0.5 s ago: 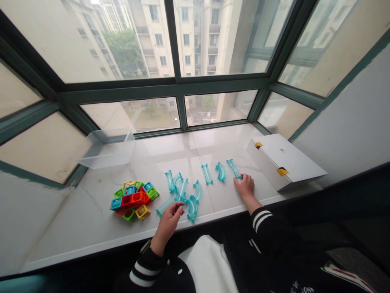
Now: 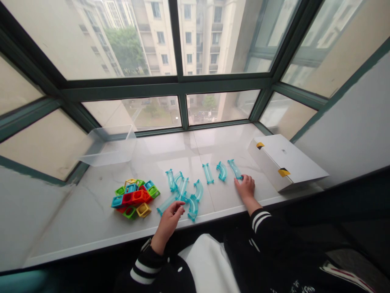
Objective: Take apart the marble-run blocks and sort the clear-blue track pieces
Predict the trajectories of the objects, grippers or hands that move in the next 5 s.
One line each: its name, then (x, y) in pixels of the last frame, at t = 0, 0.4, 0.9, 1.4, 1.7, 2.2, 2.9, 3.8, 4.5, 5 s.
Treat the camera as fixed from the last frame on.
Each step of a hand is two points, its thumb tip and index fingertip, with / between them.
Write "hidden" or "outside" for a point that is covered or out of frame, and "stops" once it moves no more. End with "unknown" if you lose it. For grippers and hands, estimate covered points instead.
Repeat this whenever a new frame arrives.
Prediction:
clear-blue straight track piece: (185, 187) (185, 187) (185, 187) (185, 187) (185, 187) (185, 187) (185, 187) (183, 189) (181, 189) (173, 186)
left hand: (183, 207)/(185, 205) (184, 209)/(185, 206) (184, 209)/(185, 206) (185, 209)/(186, 207) (186, 209)/(187, 207) (183, 208)/(184, 205) (178, 204)/(179, 199) (178, 201)/(179, 194) (178, 201)/(178, 192) (168, 198)/(165, 194)
right hand: (236, 179)/(241, 177) (237, 179)/(242, 176) (237, 178)/(241, 176) (236, 178)/(241, 176) (236, 178)/(241, 175) (238, 185)/(237, 185) (202, 208)/(198, 204) (201, 213)/(195, 204) (199, 215)/(194, 209) (200, 215)/(194, 209)

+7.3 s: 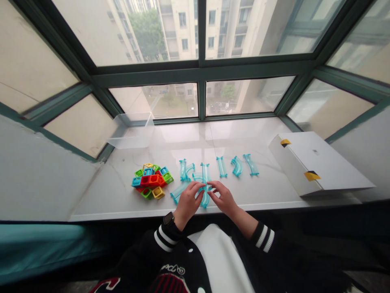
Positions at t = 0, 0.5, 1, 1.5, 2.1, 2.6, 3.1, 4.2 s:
clear-blue straight track piece: (205, 175) (211, 173) (221, 166) stops
left hand: (202, 191)/(207, 186) (206, 192)/(211, 184) (218, 187)/(220, 175) (224, 181)/(223, 171) stops
right hand: (210, 192)/(207, 183) (213, 188)/(212, 181) (224, 178)/(222, 172) (228, 173)/(224, 169) (227, 174)/(224, 170) (227, 175)/(224, 170) (228, 175)/(224, 171) (227, 180)/(230, 167)

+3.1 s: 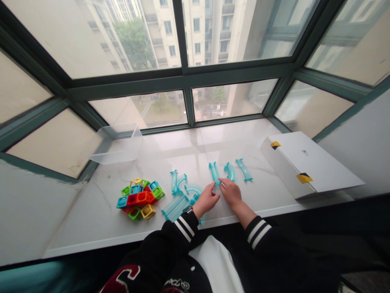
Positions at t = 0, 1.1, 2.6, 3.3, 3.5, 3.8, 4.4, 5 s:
left hand: (219, 195)/(216, 182) (219, 195)/(214, 180) (193, 192)/(191, 183) (167, 213)/(166, 205) (168, 213)/(167, 206) (168, 214)/(167, 206) (171, 217)/(169, 208) (187, 221)/(188, 213)
right hand: (222, 184)/(218, 179) (221, 189)/(223, 175) (224, 195)/(220, 188) (222, 195)/(216, 189) (222, 195)/(216, 189) (222, 195)/(217, 188) (220, 198)/(215, 192) (205, 218)/(201, 212)

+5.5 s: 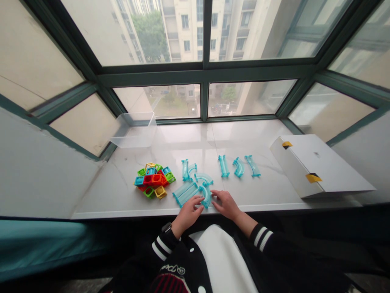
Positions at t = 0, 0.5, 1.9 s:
clear-blue curved track piece: (207, 195) (204, 195) (206, 186)
left hand: (203, 206)/(206, 199) (197, 199)/(200, 191) (208, 206)/(208, 187)

